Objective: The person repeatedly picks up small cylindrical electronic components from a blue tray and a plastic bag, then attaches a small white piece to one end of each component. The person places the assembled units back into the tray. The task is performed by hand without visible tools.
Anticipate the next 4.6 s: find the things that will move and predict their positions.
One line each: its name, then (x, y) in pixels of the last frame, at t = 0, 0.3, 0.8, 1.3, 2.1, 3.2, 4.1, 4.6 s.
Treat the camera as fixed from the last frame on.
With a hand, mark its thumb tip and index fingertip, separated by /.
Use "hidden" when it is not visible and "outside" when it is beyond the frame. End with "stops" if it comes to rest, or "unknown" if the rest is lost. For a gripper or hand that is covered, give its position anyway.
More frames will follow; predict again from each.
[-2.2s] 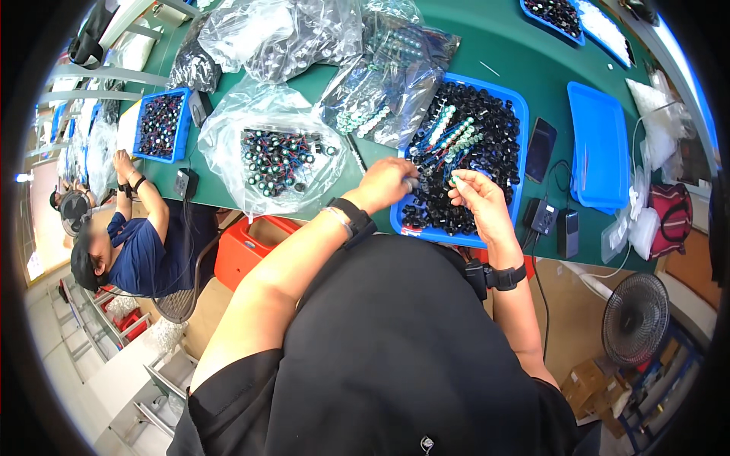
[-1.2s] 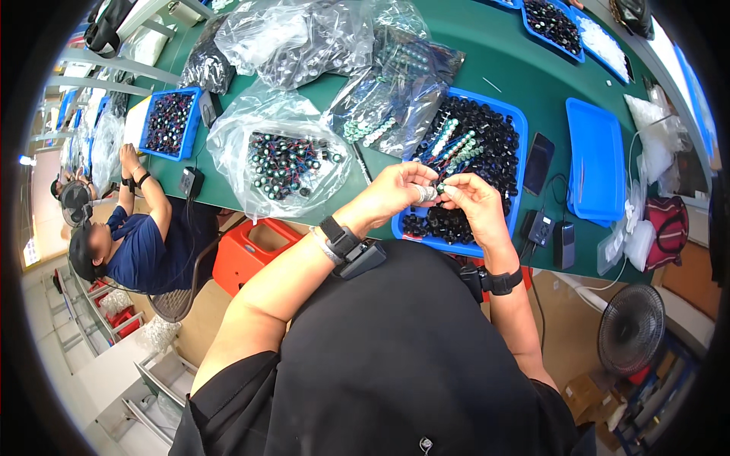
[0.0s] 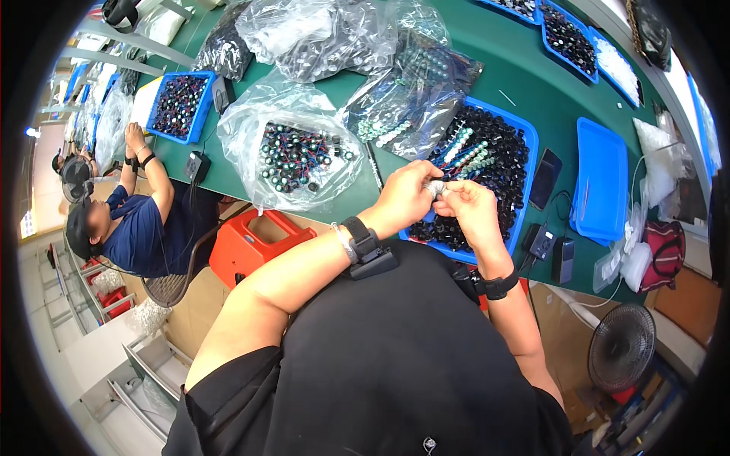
short strip of round green wired boards: (443, 192) (450, 179) (471, 193) (477, 203) (448, 197) (448, 194) hidden hidden
small black round cap: (439, 182) (386, 147) (278, 142) hidden hidden hidden hidden hidden
small black round cap: hidden hidden hidden hidden (444, 192) (444, 188) (377, 165) (373, 199)
left hand: (437, 184)/(438, 174) (386, 151)/(385, 141) (283, 146)/(277, 141) (422, 211)/(426, 201) (440, 207)/(447, 188) (439, 201)/(444, 182) (377, 167)/(378, 161) (373, 203)/(375, 198)
right hand: (446, 191)/(441, 188) (454, 179)/(452, 175) (478, 193)/(474, 188) (481, 205)/(478, 199) (452, 199)/(449, 193) (450, 198)/(452, 187) (465, 190)/(464, 186) (381, 174)/(386, 167)

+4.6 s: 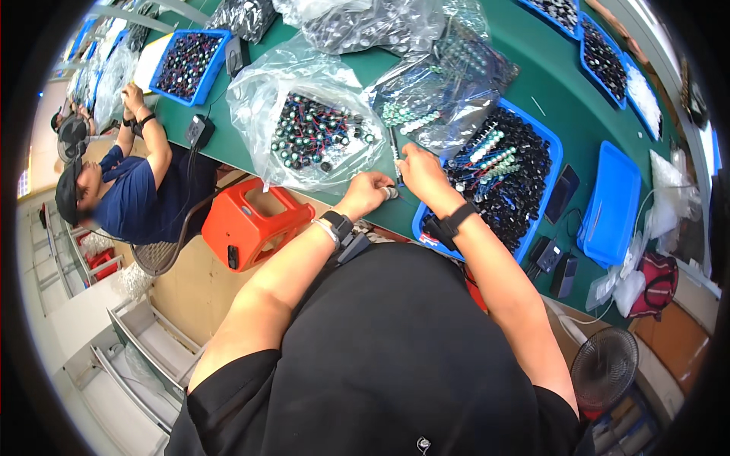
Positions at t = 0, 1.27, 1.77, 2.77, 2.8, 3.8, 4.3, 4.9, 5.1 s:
black marker pen: (396, 156) (405, 182) (403, 172) (400, 155) stops
long strip of round green wired boards: hidden hidden hidden hidden hidden (505, 185) (502, 185) (497, 197) (488, 195)
small black round cap: (389, 187) (393, 186) (395, 184) (400, 178) (393, 173) hidden hidden hidden hidden
left hand: (388, 191)/(390, 186) (379, 172)/(384, 164) (419, 191)/(433, 176) (397, 187)/(398, 175) (396, 182)/(396, 171) (437, 213)/(444, 208) (435, 211)/(441, 207) (466, 201)/(466, 187) (477, 199)/(480, 181)
right hand: (402, 163)/(408, 156) (403, 186)/(410, 182) (404, 201)/(406, 191) (448, 162)/(454, 157) (460, 164)/(464, 161) (516, 187)/(511, 183) (500, 189)/(500, 181) (502, 198)/(494, 194) (494, 199)/(486, 198)

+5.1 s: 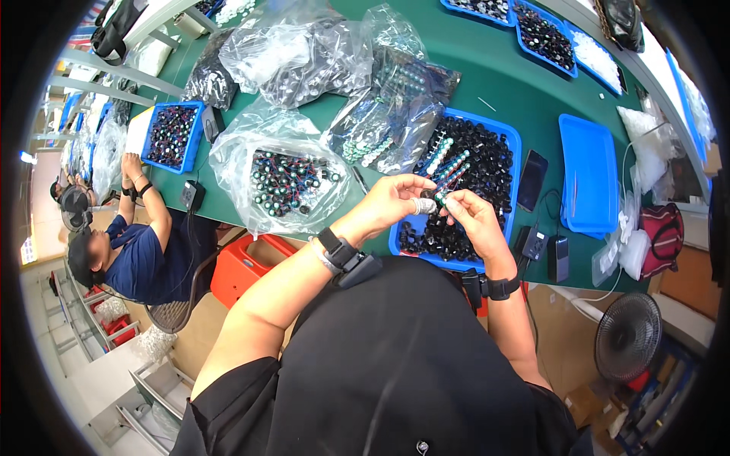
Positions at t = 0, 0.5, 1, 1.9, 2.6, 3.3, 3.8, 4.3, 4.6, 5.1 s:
long strip of round green wired boards: (444, 199) (430, 200) (429, 199) (417, 207) (471, 212) (458, 220) (441, 204) (435, 207) (442, 204) (435, 206)
small black round cap: (429, 194) (423, 192) (422, 192) (413, 179) (272, 161) hidden hidden hidden hidden hidden
small black round cap: hidden hidden hidden hidden hidden (419, 215) (427, 196) stops
left hand: (431, 206)/(433, 189) (422, 206)/(427, 185) (424, 203)/(427, 185) (409, 179)/(407, 170) (280, 169)/(270, 163) (418, 221)/(419, 213) (427, 201)/(433, 190) (430, 191)/(430, 195) (424, 197)/(428, 189) (422, 207)/(430, 191)
right hand: (450, 202)/(444, 203) (436, 201)/(433, 200) (432, 198)/(433, 199) (419, 209)/(416, 208) (469, 205)/(466, 202) (459, 218)/(454, 212) (448, 205)/(445, 203) (442, 209)/(437, 205) (449, 207)/(444, 203) (442, 207)/(442, 206)

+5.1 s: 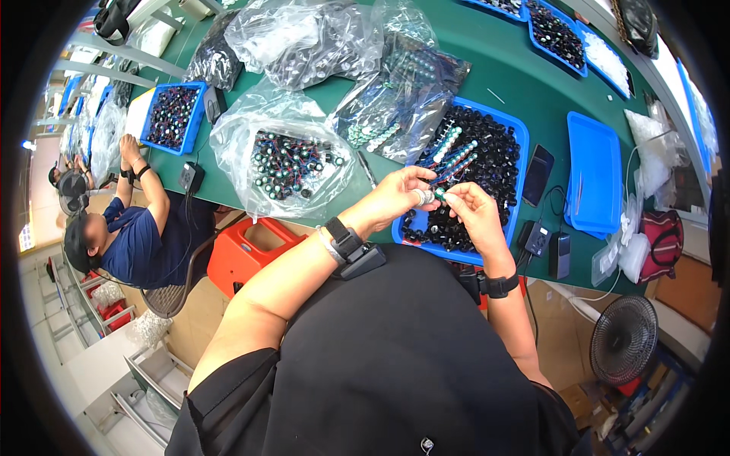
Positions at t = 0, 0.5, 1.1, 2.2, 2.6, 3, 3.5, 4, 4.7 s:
long strip of round green wired boards: (441, 195) (442, 192) (435, 200) (466, 209) (462, 213) (455, 196) (448, 190) (438, 199) (427, 193)
small black round cap: hidden hidden hidden hidden hidden (445, 185) (444, 185) (435, 188) (361, 185)
left hand: (428, 195)/(437, 179) (431, 198)/(439, 181) (426, 184)/(426, 173) (412, 211)/(414, 200) (420, 209)/(422, 202) (436, 193)/(441, 181) (444, 197)/(446, 178) (437, 188)/(438, 185) (361, 189)/(362, 184)
right hand: (449, 197)/(448, 195) (448, 195)/(448, 194) (437, 199)/(433, 194) (466, 204)/(462, 198) (464, 209)/(459, 202) (459, 201)/(454, 193) (453, 192)/(451, 187) (444, 201)/(438, 191) (408, 200)/(415, 191)

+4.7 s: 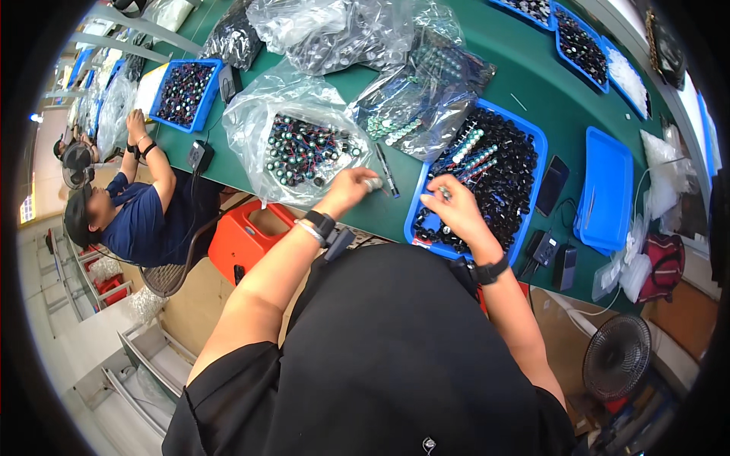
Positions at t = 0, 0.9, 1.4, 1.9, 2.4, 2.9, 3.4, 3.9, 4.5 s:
black marker pen: (387, 170) (395, 172) (391, 179) (385, 187) (398, 174) (412, 161) (390, 163) stops
long strip of round green wired boards: (444, 194) (412, 180) (403, 189) (409, 183) (415, 177) (421, 171) (418, 173) (416, 176) (479, 177)
small black round cap: (376, 179) (380, 179) (380, 179) (380, 179) (380, 179) (380, 179) (386, 176) (393, 181) hidden
left hand: (376, 183)/(376, 178) (368, 176)/(372, 168) (363, 171)/(367, 169) (375, 152)/(383, 150) (398, 167)/(404, 167) (378, 192)/(372, 172) (385, 189)/(386, 172) (397, 193)/(394, 173) (381, 169)/(383, 151)
right hand: (425, 199)/(431, 190) (398, 174)/(406, 169) (391, 185)/(396, 177) (383, 192)/(387, 185) (389, 200)/(396, 197) (404, 165)/(414, 165) (399, 173)/(406, 171) (400, 178)/(397, 176) (478, 173)/(472, 162)

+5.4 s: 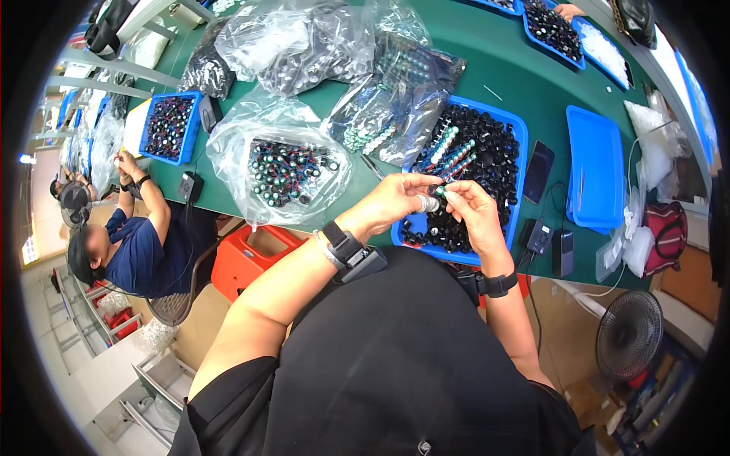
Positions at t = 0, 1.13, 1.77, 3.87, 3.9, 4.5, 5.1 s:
small black round cap: (436, 189) (429, 181) (289, 155) hidden hidden hidden hidden
small black round cap: hidden hidden hidden (429, 189) (428, 188) (346, 158) (369, 198)
left hand: (434, 204)/(441, 183) (428, 188)/(428, 172) (294, 155)/(294, 152) (430, 197)/(429, 182) (429, 196)/(428, 183) (348, 164)/(351, 154) (366, 202)/(367, 198)
right hand: (450, 194)/(447, 190) (437, 188)/(436, 186) (451, 184)/(447, 178) (435, 198)/(435, 195) (434, 199)/(433, 196) (445, 188)/(444, 184) (377, 181)/(388, 175)

